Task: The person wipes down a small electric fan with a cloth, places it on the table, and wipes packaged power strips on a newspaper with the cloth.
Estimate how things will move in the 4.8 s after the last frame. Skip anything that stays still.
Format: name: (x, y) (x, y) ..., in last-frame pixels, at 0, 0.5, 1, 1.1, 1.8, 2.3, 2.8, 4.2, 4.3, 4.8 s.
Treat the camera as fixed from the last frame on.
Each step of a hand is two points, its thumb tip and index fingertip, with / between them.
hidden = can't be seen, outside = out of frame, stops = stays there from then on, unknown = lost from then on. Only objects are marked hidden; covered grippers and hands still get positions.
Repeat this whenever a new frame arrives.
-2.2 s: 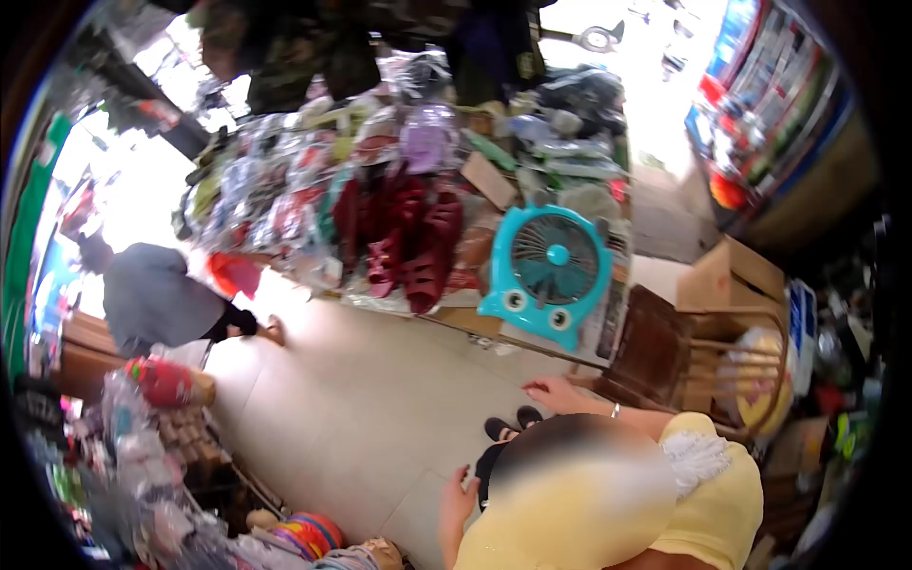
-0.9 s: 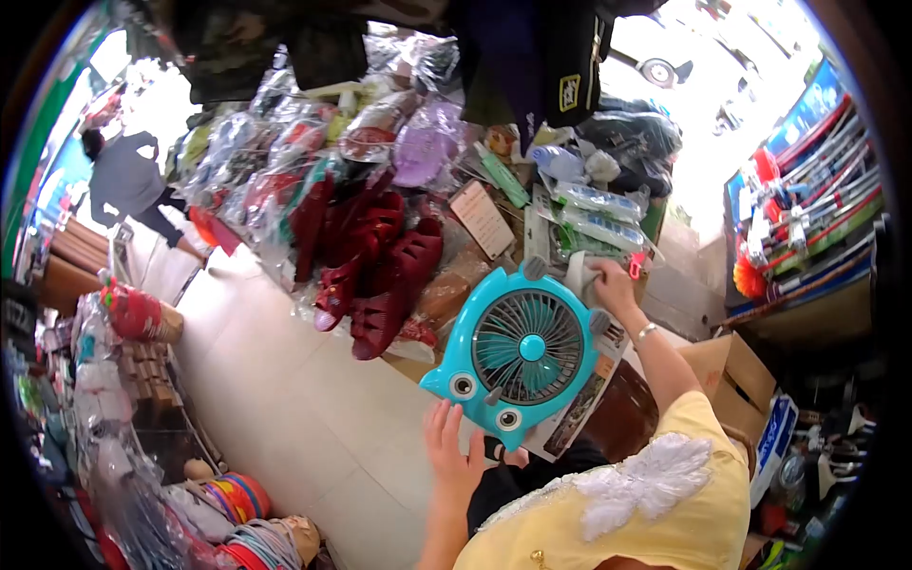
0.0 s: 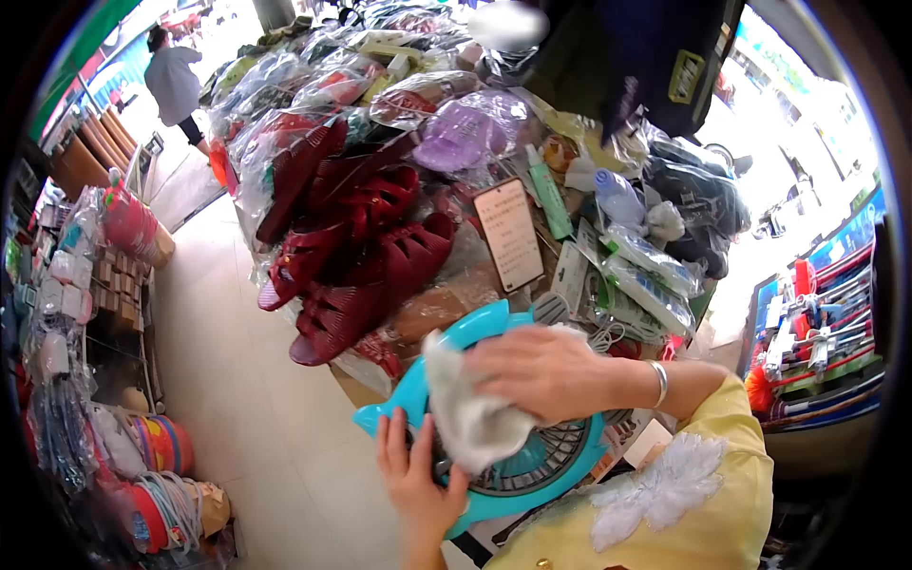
small turquoise and grey electric fan: (492, 420) (491, 418) (516, 449) (536, 461) (488, 435) (505, 440) (507, 466) (534, 467) (524, 464) (548, 471)
off-white cleaning cloth: (473, 406) (569, 372) (595, 401) (580, 418) (521, 532) (541, 496) (571, 462) (608, 385) (610, 376) (647, 424)
left hand: (459, 458)/(430, 423) (448, 462)/(372, 455) (497, 510)/(407, 509) (520, 515)/(440, 532) (494, 528)/(410, 532) (506, 531)/(417, 533) (485, 550)/(413, 534) (498, 549)/(426, 533) (490, 545)/(418, 530) (493, 550)/(470, 505)
right hand: (510, 408)/(487, 388) (604, 387)/(586, 386) (617, 409)/(611, 406) (604, 432)/(596, 428) (560, 530)/(549, 535) (578, 497)/(571, 497) (604, 476)/(596, 477) (625, 404)/(631, 386) (622, 397)/(622, 386) (661, 452)/(664, 438)

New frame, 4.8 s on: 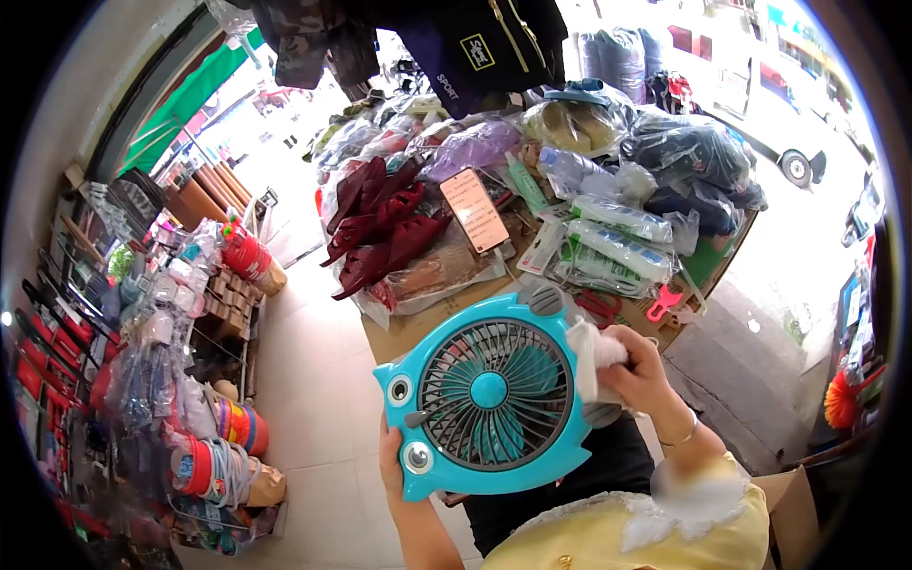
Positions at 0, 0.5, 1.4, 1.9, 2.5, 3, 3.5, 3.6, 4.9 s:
small turquoise and grey electric fan: (487, 396) (487, 394) (491, 397) (489, 400) (490, 397) (479, 365) (476, 350) (476, 367) (480, 372)
off-white cleaning cloth: (593, 356) (519, 307) (512, 314) (516, 313) (551, 278) (571, 297) (609, 280) (598, 299) (584, 361)
left hand: (392, 428)/(398, 394) (397, 431)/(390, 394) (399, 430)/(394, 393) (396, 433)/(394, 396) (399, 434)/(394, 395) (392, 412)/(390, 377) (414, 433)/(383, 410) (408, 438)/(383, 425) (517, 438)/(449, 388)
right hand: (594, 376)/(592, 356) (546, 305)/(531, 289) (520, 310)/(517, 296) (533, 304)/(519, 289) (564, 282)/(550, 284) (574, 305)/(559, 303) (593, 271)/(577, 266) (574, 296)/(564, 294) (584, 367)/(569, 340)

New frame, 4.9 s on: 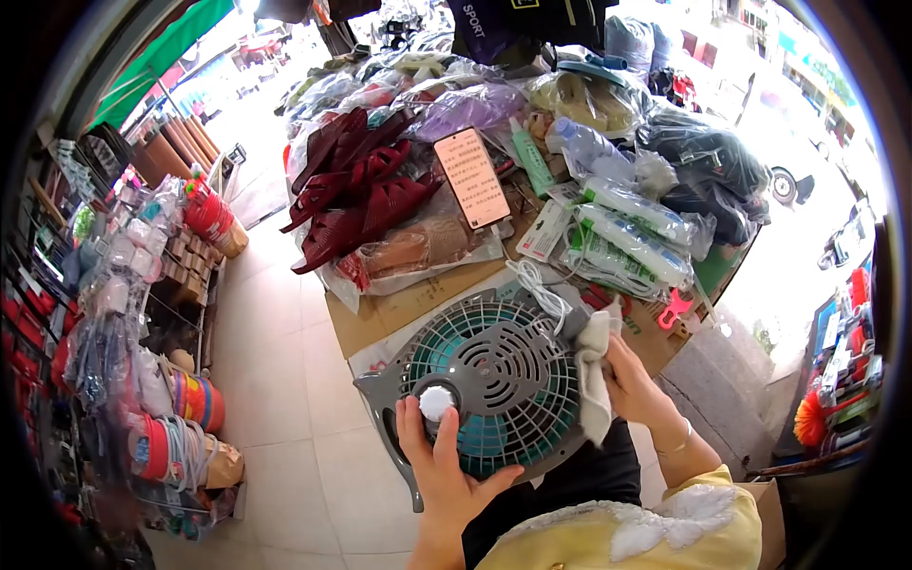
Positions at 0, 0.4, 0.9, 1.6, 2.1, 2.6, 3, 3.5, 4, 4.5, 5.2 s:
small turquoise and grey electric fan: (484, 388) (478, 386) (471, 377) (474, 370) (476, 376) (475, 382) (481, 380) (486, 359) (473, 368) (475, 367) (481, 334)
off-white cleaning cloth: (596, 370) (526, 409) (505, 384) (540, 388) (532, 389) (574, 384) (584, 395) (540, 378) (532, 358) (624, 349) (615, 363)
left hand: (526, 467)/(446, 409) (513, 468)/(440, 432) (498, 429)/(430, 393) (498, 434)/(451, 410) (516, 450)/(446, 414) (507, 445)/(443, 411) (501, 453)/(447, 409) (502, 443)/(436, 410) (499, 446)/(435, 408) (405, 448)/(376, 418) (378, 440)/(377, 399)
right hand: (594, 377)/(582, 346) (529, 446)/(521, 442) (496, 435)/(505, 420) (517, 444)/(536, 428) (502, 450)/(518, 439) (529, 445)/(541, 428) (544, 441)/(548, 440) (516, 437)/(529, 434) (509, 407)/(524, 393) (652, 315)/(644, 298) (632, 330)/(623, 311)

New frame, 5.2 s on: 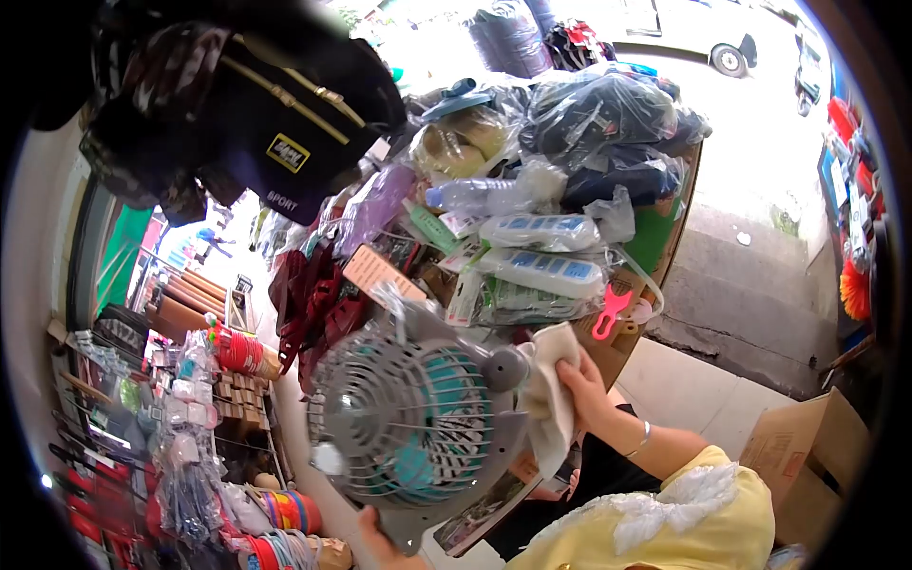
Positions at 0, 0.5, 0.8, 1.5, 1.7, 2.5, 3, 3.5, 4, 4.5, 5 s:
small turquoise and grey electric fan: (410, 420) (524, 109) (540, 92) (553, 163) stops
off-white cleaning cloth: (551, 396) (530, 406) (541, 404) (540, 410) (540, 410) (545, 407) (442, 437) (449, 404) (441, 433) (442, 432) (466, 396)
packaged white power strip with blue sockets: (536, 232) (536, 232) (536, 232) (536, 232) (534, 235) (404, 355) (452, 444) (458, 446) (458, 431) (460, 435) (462, 438)
left hand: (362, 511)/(362, 482) (427, 175)/(451, 165) (496, 126)/(512, 121) (579, 245)/(553, 201) (574, 257)/(569, 231) (300, 414)/(305, 400) (406, 519)/(379, 510) (451, 504)/(408, 488) (461, 501)/(408, 486) unknown
right hand: (555, 361)/(549, 342) (535, 393)/(535, 383) (538, 391)/(537, 384) (540, 394)/(539, 384) (540, 391)/(538, 382) (557, 380)/(553, 354) (442, 434)/(432, 416) (435, 424)/(421, 406) (440, 450)/(422, 432) (438, 466)/(415, 448) (445, 399)/(441, 372)

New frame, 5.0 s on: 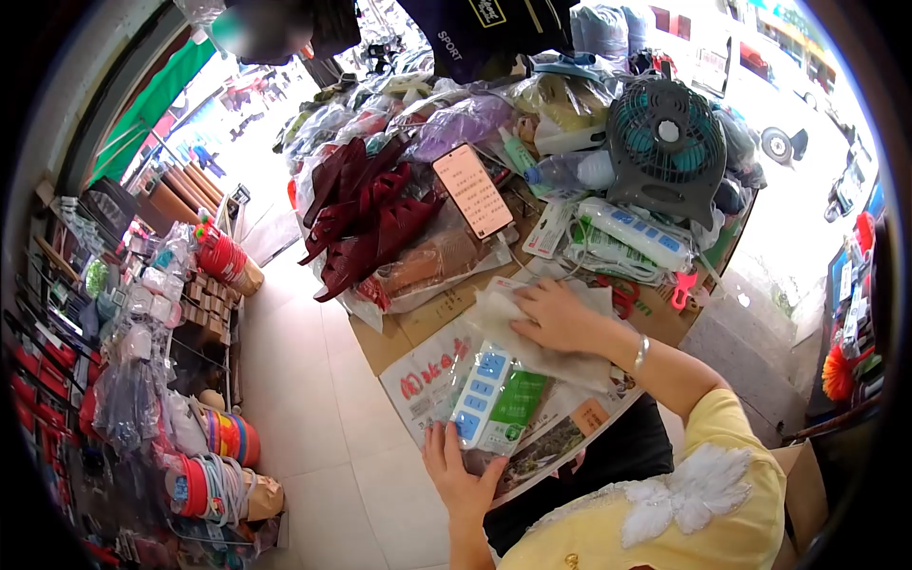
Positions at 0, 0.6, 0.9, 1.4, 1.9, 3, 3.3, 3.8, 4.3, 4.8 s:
off-white cleaning cloth: (539, 331) (530, 392) (571, 336) (565, 342) (533, 334) (505, 398) (489, 400) (503, 393) (573, 365) (559, 337)
right hand: (517, 327)/(514, 299) (481, 444)/(463, 418) (543, 334)/(540, 305) (537, 354)/(522, 322) (533, 308)/(528, 300) (517, 402)/(516, 384) (494, 460)/(473, 425) (515, 427)/(505, 411) (584, 393)/(567, 373) (567, 365)/(551, 343)

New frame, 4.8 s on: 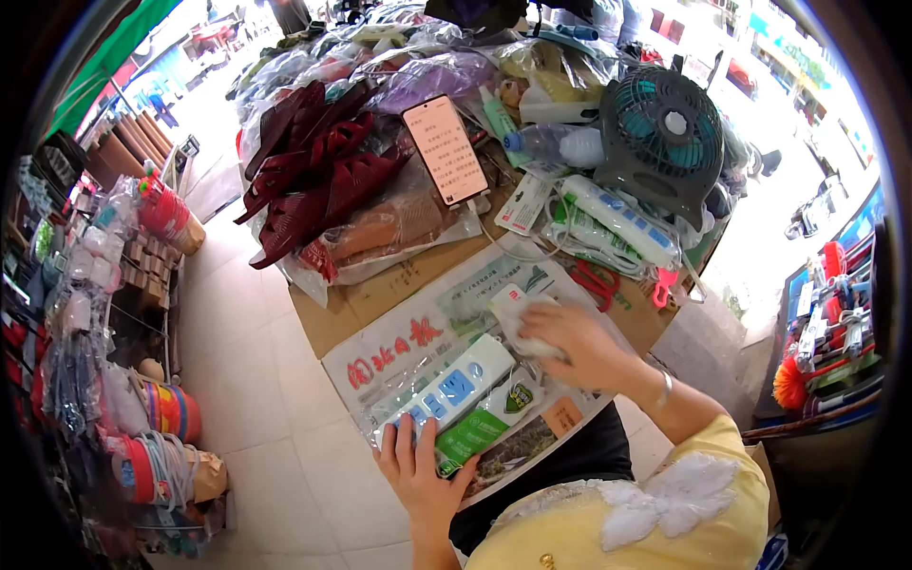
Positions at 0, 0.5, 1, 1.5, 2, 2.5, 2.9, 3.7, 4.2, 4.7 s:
off-white cleaning cloth: (536, 328) (500, 298) (507, 297) (484, 360) (428, 397) (405, 397) (464, 361) (446, 378) (456, 414) (506, 372)
packaged white power strip with blue sockets: (470, 385) (474, 383) (476, 383) (461, 390) (474, 374) (499, 353) (507, 352) (507, 342) (513, 348) (517, 345)
left hand: (472, 455)/(428, 424) (474, 454)/(430, 423) (470, 452)/(430, 420) (461, 461)/(390, 428) (453, 459)/(368, 435) (452, 458)/(428, 436) (466, 446)/(443, 426) (459, 445)/(442, 423) (462, 445)/(446, 424) (465, 447)/(456, 429)
right hand: (543, 360)/(526, 334) (516, 327)/(498, 304) (522, 321)/(503, 305) (499, 399)/(478, 378) (445, 433)/(425, 414) (431, 428)/(409, 407) (470, 388)/(454, 369) (472, 413)/(451, 389) (472, 450)/(451, 427) (510, 416)/(496, 391)

